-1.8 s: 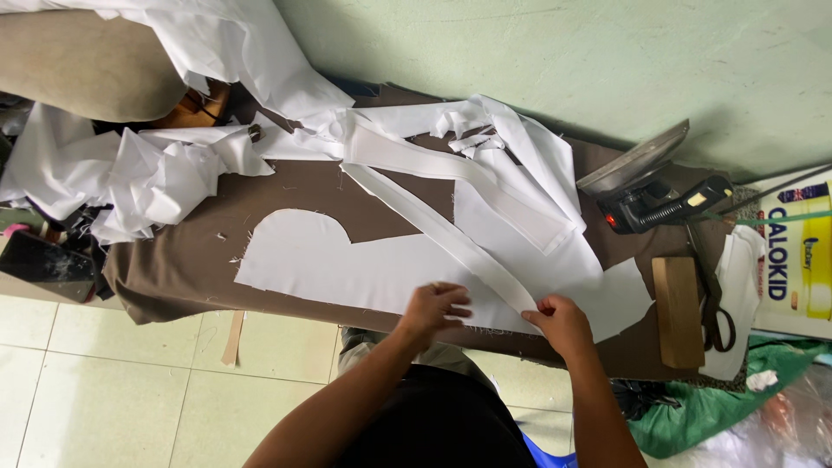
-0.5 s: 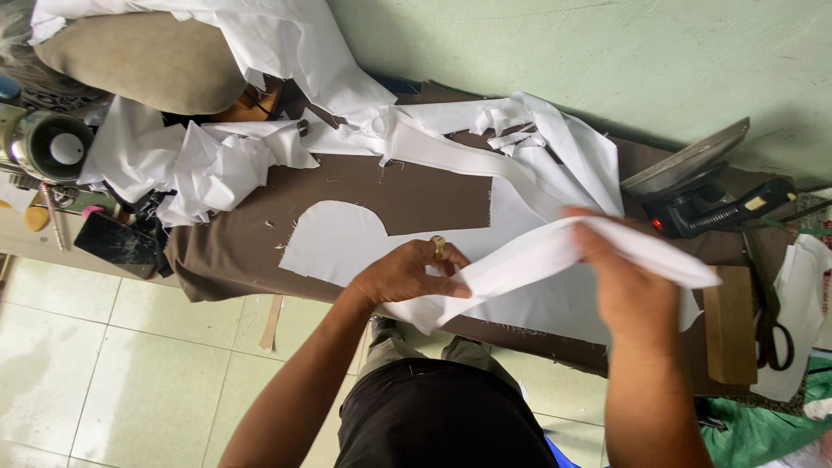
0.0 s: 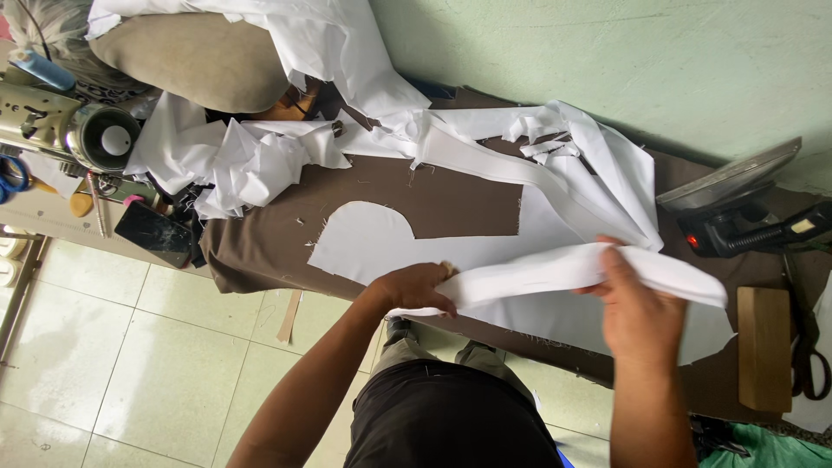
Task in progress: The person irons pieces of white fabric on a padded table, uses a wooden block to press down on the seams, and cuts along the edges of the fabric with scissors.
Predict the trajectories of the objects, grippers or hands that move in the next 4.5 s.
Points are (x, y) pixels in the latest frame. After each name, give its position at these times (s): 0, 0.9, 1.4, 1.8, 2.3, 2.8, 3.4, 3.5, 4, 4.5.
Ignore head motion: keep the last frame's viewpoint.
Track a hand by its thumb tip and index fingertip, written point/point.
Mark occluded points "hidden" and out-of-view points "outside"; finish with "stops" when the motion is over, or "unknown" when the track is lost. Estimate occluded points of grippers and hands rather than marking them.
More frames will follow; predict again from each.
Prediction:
narrow white folded fabric band: (553, 270) (453, 286) (449, 289) (441, 287) (451, 289) (442, 280) stops
large black tailor's scissors: (799, 325) (799, 325) (799, 325) (799, 325) (799, 325) (799, 325) (824, 323) (829, 333) outside (599, 422)
left hand: (450, 306)/(453, 285) (334, 262)/(329, 272) (328, 255)/(318, 260) (326, 257)/(317, 261) (305, 257)/(302, 258) (499, 350)/(513, 321) (563, 379)/(579, 342) (572, 380)/(584, 338) stops
right hand: (609, 256)/(611, 247) (572, 321)/(576, 324) (570, 321)/(583, 325) (571, 323)/(582, 328) (571, 324)/(582, 327) (581, 322)/(594, 322) (803, 377)/outside (807, 377)/outside outside (580, 464)/(556, 463)

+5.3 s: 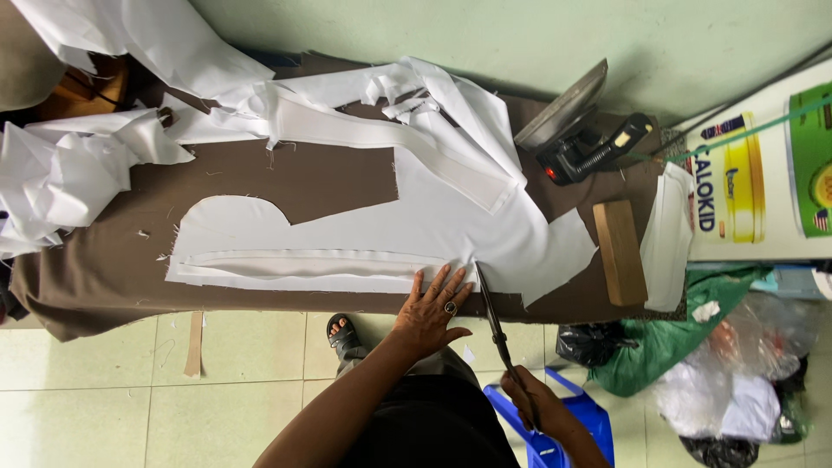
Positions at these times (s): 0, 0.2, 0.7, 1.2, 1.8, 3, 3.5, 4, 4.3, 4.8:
large black tailor's scissors: (501, 341) (523, 327) (537, 281) (507, 266) (472, 265) (369, 265) (316, 263) (266, 260) (244, 258) (213, 233)
left hand: (470, 333)/(472, 284) (471, 333)/(473, 283) (472, 337)/(472, 286) (418, 286)/(350, 284) (415, 281)/(338, 281) (357, 284)/(274, 279) (332, 284)/(251, 281) (265, 278)/(189, 278) stops
right hand: (502, 377)/(504, 388) (538, 365)/(538, 371) (563, 310)/(563, 302) (539, 287)/(542, 277) (503, 285)/(519, 271) (405, 282)/(429, 265) (353, 281)/(383, 264) (304, 278)/(336, 259) (279, 278)/(316, 259) (248, 270)/(270, 242)

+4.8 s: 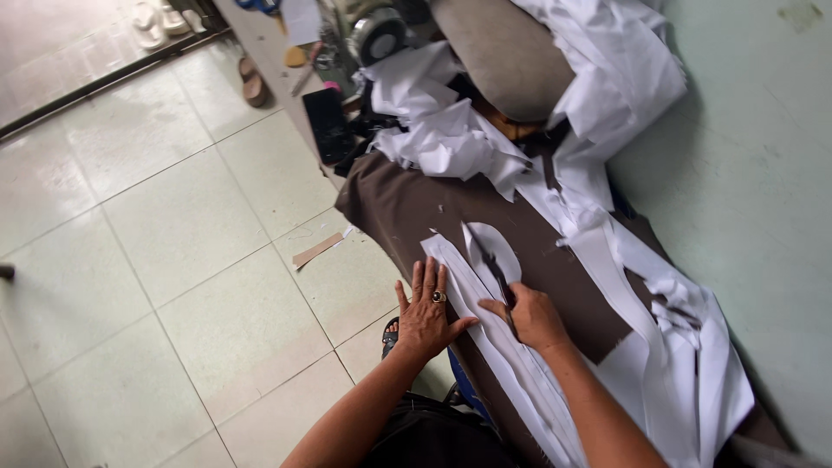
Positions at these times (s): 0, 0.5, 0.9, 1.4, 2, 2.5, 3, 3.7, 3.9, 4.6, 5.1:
narrow white folded fabric band: (507, 358) (507, 358) (507, 358) (507, 358) (509, 351) (471, 244) (444, 180) (462, 193) stops
curved white collar strip: (643, 325) (643, 325) (643, 325) (643, 325) (643, 325) (643, 325) (643, 325) (643, 325) (643, 325) (643, 325) (658, 335)
large white fabric remnant: (627, 383) (627, 383) (627, 383) (627, 383) (627, 383) (627, 383) (627, 383) (618, 417) (582, 396) (570, 380) (581, 374)
large black tailor's scissors: (494, 268) outside outside outside stops
left hand: (479, 323)/(443, 267) (484, 305)/(473, 267) (514, 390)/(518, 353) (417, 269)/(413, 253) (441, 248)/(437, 241) (362, 166)/(357, 155) (381, 204)/(384, 197) (452, 234)/(449, 239) (412, 208)/(414, 207) (514, 341)/(511, 339) (517, 402)/(517, 397)
right hand: (483, 308)/(506, 303) outside outside outside (580, 454)/(584, 458) (578, 323)/(582, 321) (530, 319)/(542, 312) outside outside (660, 441)/(677, 433) (601, 408)/(634, 407)

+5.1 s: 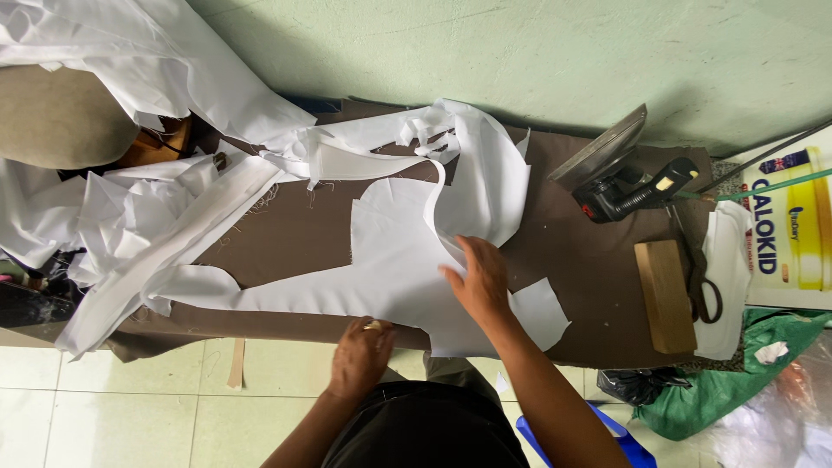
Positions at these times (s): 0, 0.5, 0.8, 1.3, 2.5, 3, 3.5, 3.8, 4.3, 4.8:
curved white collar strip: (439, 172) (715, 314) (741, 283) (646, 262) stops
large white fabric remnant: (406, 266) (428, 260) (433, 261) (429, 251) (502, 191) (302, 184) (327, 202) (326, 247) (333, 255) (348, 161)
left hand: (393, 333)/(393, 327) (435, 327)/(434, 336) (447, 334)/(445, 337) (439, 329)/(430, 333) (288, 129)/(292, 129) (201, 150)/(171, 145) (410, 252)/(395, 239) (283, 264)/(281, 252) (262, 313)/(254, 279) (172, 154)/(171, 156)
right hand: (448, 268)/(465, 241) outside (691, 251)/(696, 261) (524, 211)/(535, 188) (756, 267)/(747, 221) (490, 267)/(491, 242) (454, 305)/(471, 257) (484, 314)/(481, 308) (523, 236)/(527, 231) (653, 205)/(663, 198)

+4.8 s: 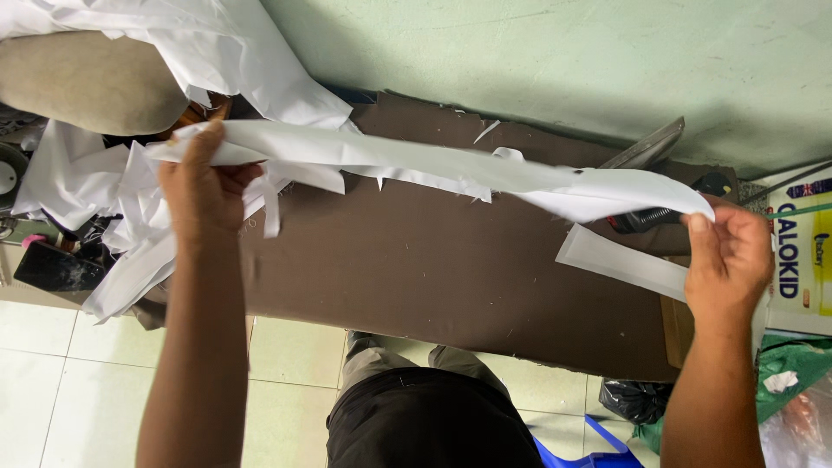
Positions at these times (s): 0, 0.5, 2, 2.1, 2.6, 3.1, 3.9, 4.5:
curved white collar strip: (650, 272) (650, 272) (650, 272) (650, 272) (650, 272) (650, 272) (666, 289) (579, 190)
large white fabric remnant: (390, 156) (383, 253) (384, 268) (384, 268) (406, 280) (416, 285) stops
left hand: (224, 135)/(222, 137) (259, 255)/(251, 258) (489, 321)/(497, 279) (479, 315)/(490, 281) (338, 285)/(306, 252) (435, 300)/(436, 305) (408, 368)/(404, 370) (403, 303)/(394, 295)
right hand: (687, 223)/(698, 216) (552, 337)/(553, 330) (581, 451)/(595, 454) (595, 395)/(603, 393) (534, 310)/(573, 286) (514, 316)/(551, 283) (640, 284)/(654, 254) (611, 181)/(621, 148)

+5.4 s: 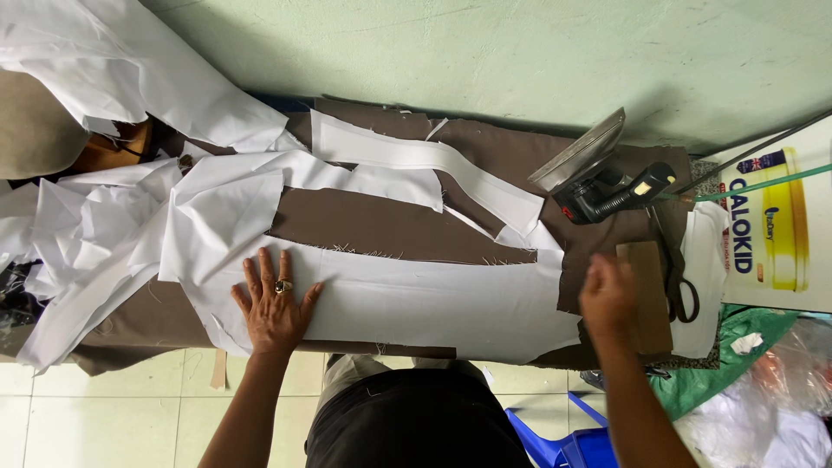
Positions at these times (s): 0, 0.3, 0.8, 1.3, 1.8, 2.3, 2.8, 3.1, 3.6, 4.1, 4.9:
steam iron with black handle: (594, 175) (598, 179) (483, 327) (314, 317) (197, 327) (295, 298) (332, 329) (380, 310) (526, 319) (582, 319) (468, 334)
left hand: (322, 285)/(286, 252) (340, 293)/(304, 258) (380, 397)/(374, 388) (255, 318)/(216, 294) (203, 376)/(158, 372) (247, 331)/(196, 315) (258, 304)/(215, 282) (264, 300)/(222, 276) (265, 298)/(224, 276) (267, 298)/(224, 275) (255, 284)/(233, 268)
right hand: (584, 265)/(593, 255) (602, 187)/(615, 181) (493, 300)/(517, 298) (306, 318)/(349, 303) (151, 357)/(205, 324) (277, 283)/(319, 269) (296, 330)/(344, 319) (352, 304)/(386, 307) (522, 286)/(548, 308) (571, 277)/(576, 313) (428, 366)/(456, 339)

